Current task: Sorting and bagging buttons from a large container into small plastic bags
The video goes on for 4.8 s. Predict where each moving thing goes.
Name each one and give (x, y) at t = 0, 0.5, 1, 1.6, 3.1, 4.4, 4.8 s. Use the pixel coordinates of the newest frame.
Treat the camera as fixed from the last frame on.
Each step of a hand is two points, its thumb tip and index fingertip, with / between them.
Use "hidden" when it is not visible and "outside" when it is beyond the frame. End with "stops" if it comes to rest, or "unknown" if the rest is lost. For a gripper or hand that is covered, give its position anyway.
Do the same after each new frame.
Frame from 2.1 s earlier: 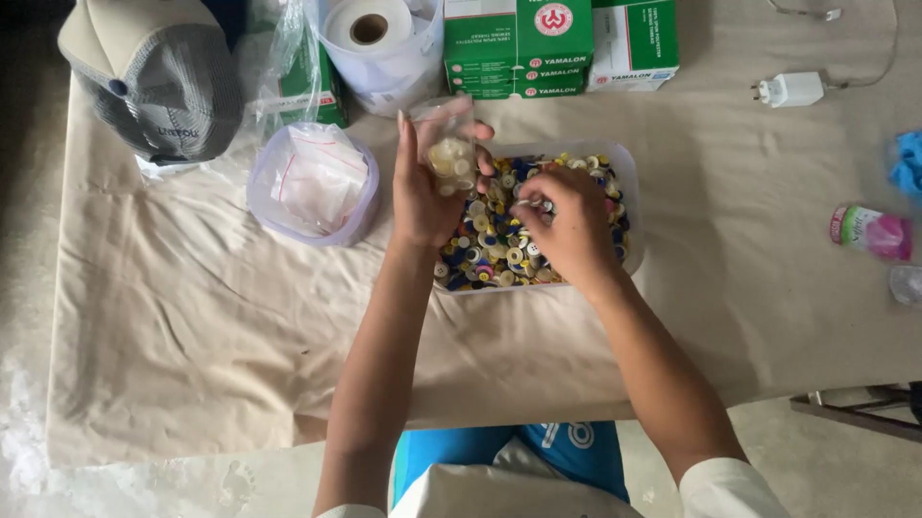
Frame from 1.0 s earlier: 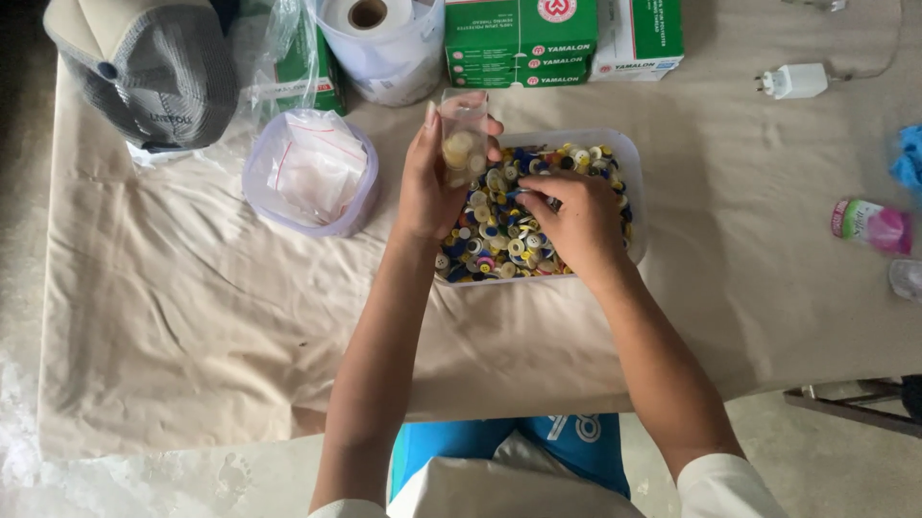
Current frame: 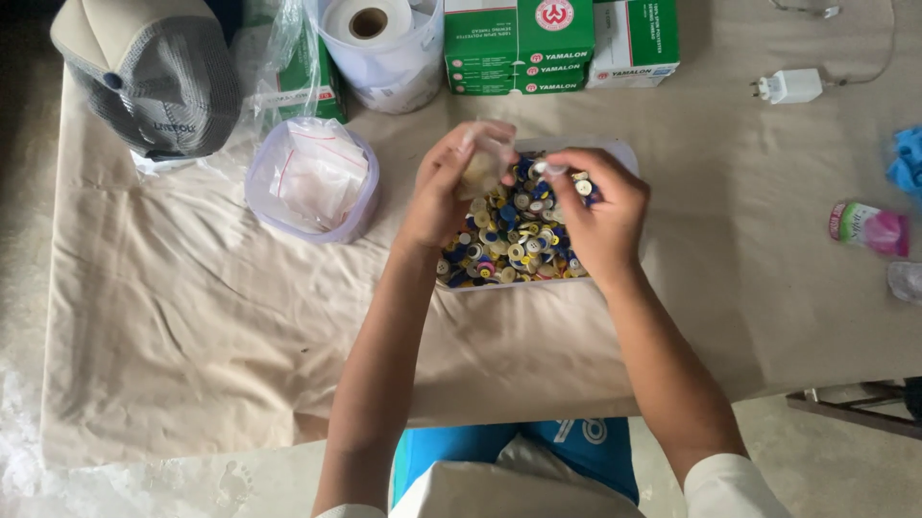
small zip bag of cream buttons: (484, 161) (513, 181) (504, 162) (518, 143) (481, 145) (535, 195) (525, 190)
small cream button: hidden hidden hidden hidden (530, 197) (549, 173) hidden
left hand: (465, 139)/(505, 134) (510, 157)/(535, 165) (487, 129)/(527, 160) (528, 161)/(510, 162) (451, 127)/(486, 102) (535, 169)/(542, 208) (519, 162)/(551, 184)
right hand: (553, 164)/(547, 161) (548, 152)/(543, 147) (557, 138)/(554, 114) (534, 162)/(546, 141) (539, 186)/(525, 179) (557, 169)/(558, 168) (562, 182)/(548, 175)

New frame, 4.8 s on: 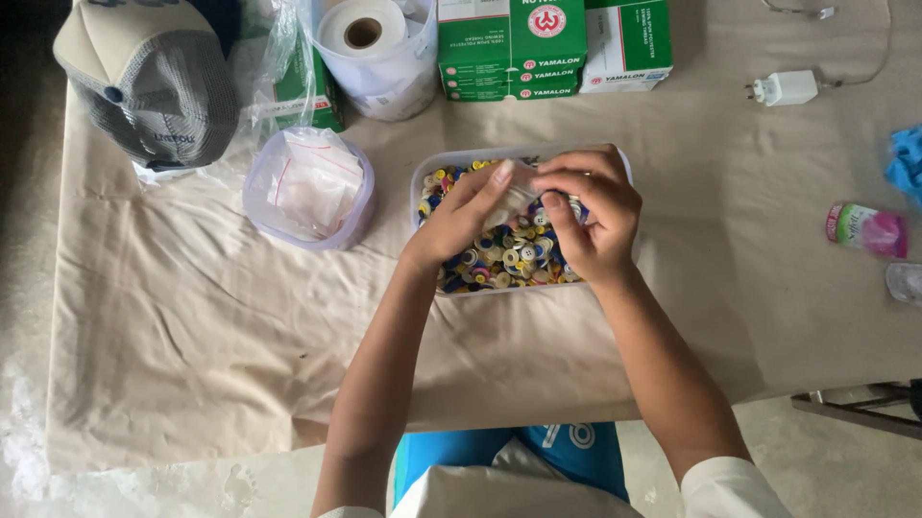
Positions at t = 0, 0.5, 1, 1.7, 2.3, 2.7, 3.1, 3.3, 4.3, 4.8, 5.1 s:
small zip bag of cream buttons: (514, 197) (510, 188) (500, 159) (520, 186) (455, 131) (426, 140) (440, 140) (451, 144) (508, 176) (511, 177) (486, 189)
light blue button: hidden hidden hidden hidden hidden (515, 206) (508, 208) (524, 192) (530, 154) (510, 165) (465, 180)
left hand: (507, 170)/(540, 190) (488, 160)/(537, 152) (511, 169)/(501, 163) (535, 214)/(527, 174) (469, 146)/(469, 129) (441, 132)/(434, 121) (453, 135)/(441, 118) (450, 132)/(442, 110) (542, 195)/(514, 151) (536, 182)/(506, 154) (517, 172)/(477, 167)
right hand: (547, 190)/(534, 183) (492, 224)/(502, 193) (514, 194)/(528, 156) (533, 184)/(535, 169) (529, 181)/(524, 163) (521, 199)/(511, 195) (518, 199)/(505, 195) (531, 190)/(522, 182) (542, 149)/(540, 149) (561, 140)/(548, 126) (502, 223)/(501, 203)

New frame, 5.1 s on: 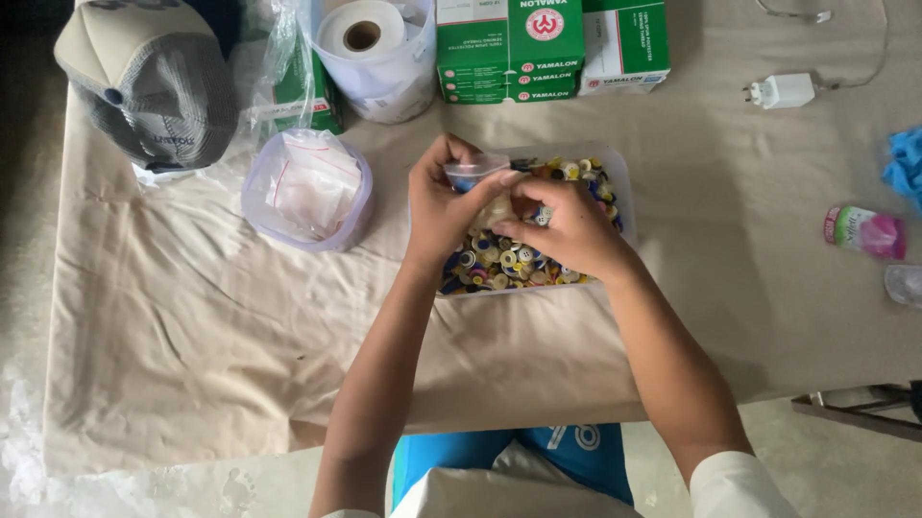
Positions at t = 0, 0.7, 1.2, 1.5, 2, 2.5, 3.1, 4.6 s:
small zip bag of cream buttons: (484, 190) (472, 142) (420, 158) (427, 154) (432, 152) (439, 155) (438, 151) (495, 196)
light blue button: (464, 181) (459, 149) (425, 141) (429, 140) (436, 140) hidden hidden hidden
small white button: hidden (529, 253) (540, 196) hidden hidden hidden hidden hidden
left hand: (515, 173)/(476, 168) (487, 144)/(481, 144) (382, 125)/(441, 121) (380, 125)/(447, 113) (400, 129)/(453, 109) (413, 136)/(460, 112) (423, 129)/(449, 111) (521, 186)/(480, 181)
right hand: (500, 224)/(499, 204) (523, 261)/(515, 243) (530, 202)/(525, 199) (534, 198)/(530, 195) (546, 196)/(533, 189) (543, 177)/(534, 168) (552, 183)/(526, 179) (511, 220)/(506, 197)

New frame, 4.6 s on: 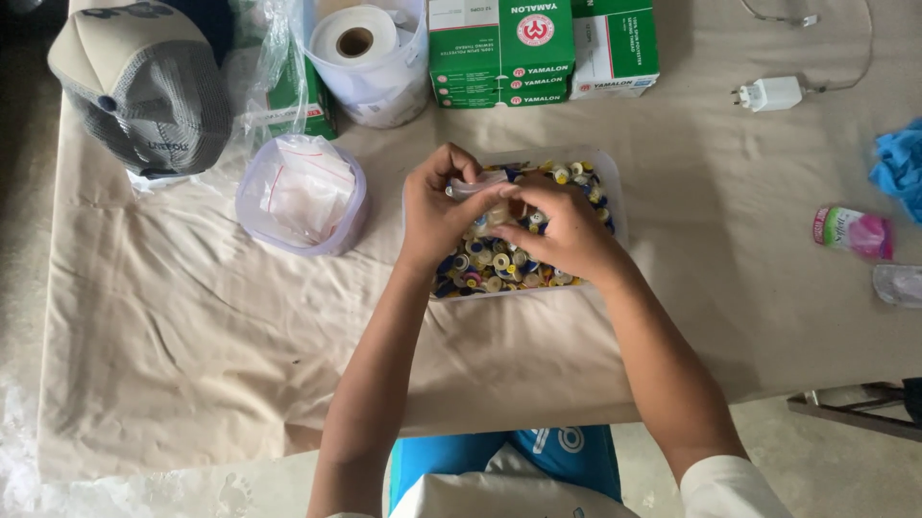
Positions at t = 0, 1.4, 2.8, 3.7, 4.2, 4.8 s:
small zip bag of cream buttons: (486, 201) (462, 100) stops
empty clear zip bag: hidden hidden hidden (301, 200) (527, 194) (506, 194)
left hand: (512, 191)/(471, 186) (526, 210)/(511, 206) (372, 171)/(312, 144) (324, 199)/(306, 195) (514, 190)/(480, 197) (476, 167)/(475, 178)
right hand: (503, 224)/(497, 202) (475, 121)/(475, 107) (542, 179)/(538, 178) (541, 181)/(537, 181) (553, 200)/(542, 178) (542, 201)/(538, 201)

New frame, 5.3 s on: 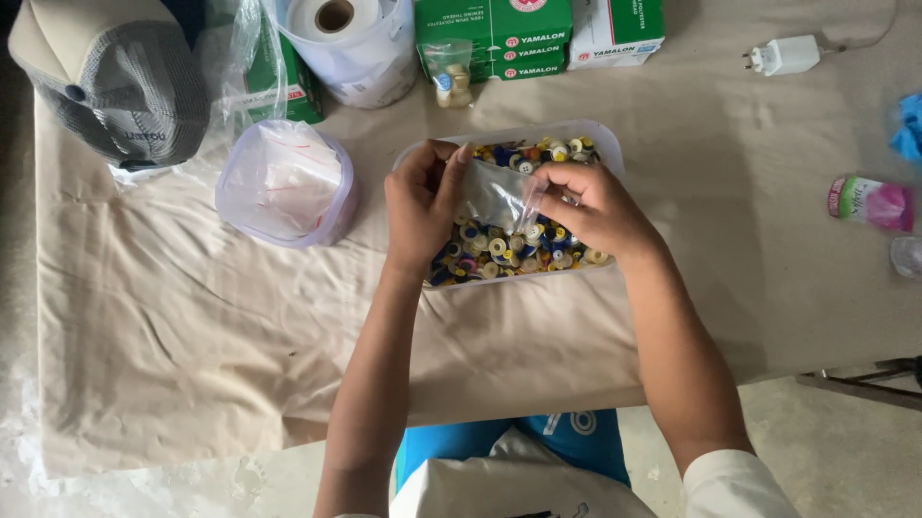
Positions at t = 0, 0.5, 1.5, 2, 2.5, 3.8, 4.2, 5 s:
empty clear zip bag: (498, 197) (506, 178) (519, 199) (513, 196) (510, 198) (514, 181) (511, 193) (369, 159)
left hand: (463, 146)/(466, 164) (452, 147)/(461, 155) (551, 240)/(530, 149) (533, 217)/(527, 161) (509, 198)/(507, 191) (540, 220)/(514, 139) (538, 223)/(517, 157) (317, 144)/(361, 96)
right hand: (527, 198)/(527, 201) (541, 179)/(541, 183) (540, 179)/(536, 186) (533, 181)/(529, 185) (544, 175)/(537, 163) (533, 185)/(535, 190) (524, 204)/(519, 204) (521, 217)/(508, 200)

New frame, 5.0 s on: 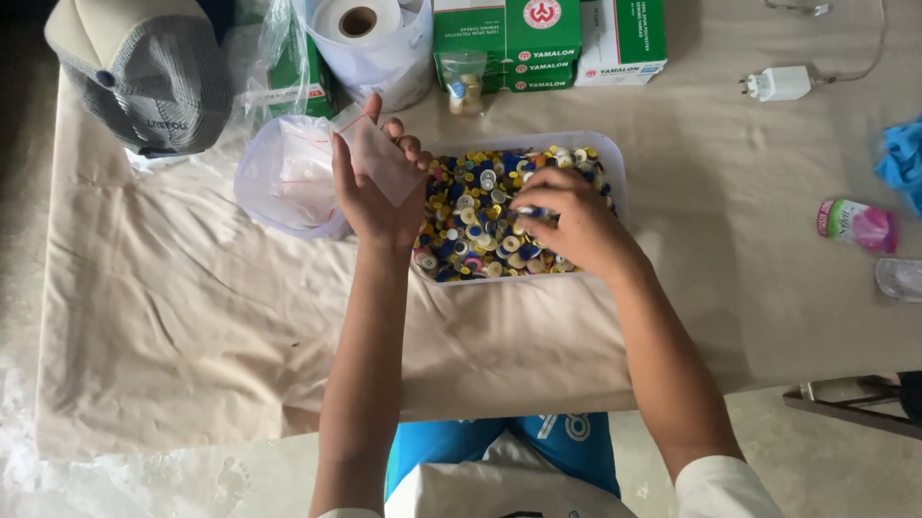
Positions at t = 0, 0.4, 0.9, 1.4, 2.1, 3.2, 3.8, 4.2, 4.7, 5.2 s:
handful of blue and yellow buttons: hidden hidden hidden hidden hidden hidden (500, 168) (545, 185) hidden hidden
right hand: (523, 221)/(512, 204) (505, 229)/(480, 226) (479, 256)/(469, 242) (538, 200)/(520, 193) (455, 242)/(448, 205) (455, 222)/(452, 177) (495, 184)/(481, 179) (530, 201)/(514, 189) (554, 229)/(535, 229) (546, 227)/(543, 224)

